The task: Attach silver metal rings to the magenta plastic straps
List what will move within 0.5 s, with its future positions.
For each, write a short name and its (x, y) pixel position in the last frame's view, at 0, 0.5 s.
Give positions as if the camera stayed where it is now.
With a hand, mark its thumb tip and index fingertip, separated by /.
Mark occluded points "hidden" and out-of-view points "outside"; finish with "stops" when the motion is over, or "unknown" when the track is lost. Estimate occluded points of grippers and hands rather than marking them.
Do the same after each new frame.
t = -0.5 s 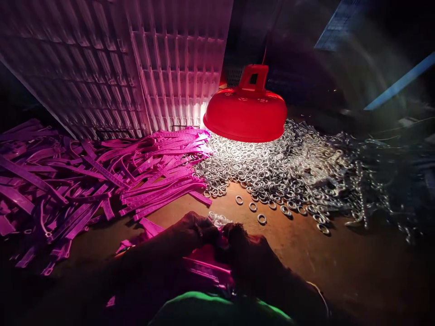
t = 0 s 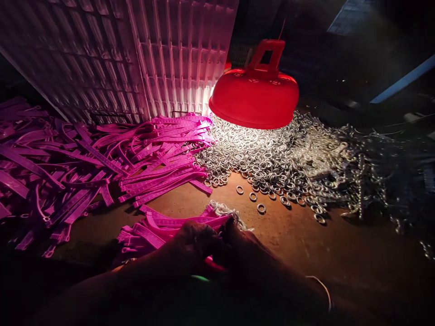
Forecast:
magenta plastic strap: (212, 261) (210, 243)
left hand: (229, 239)/(219, 254) (225, 221)/(217, 237)

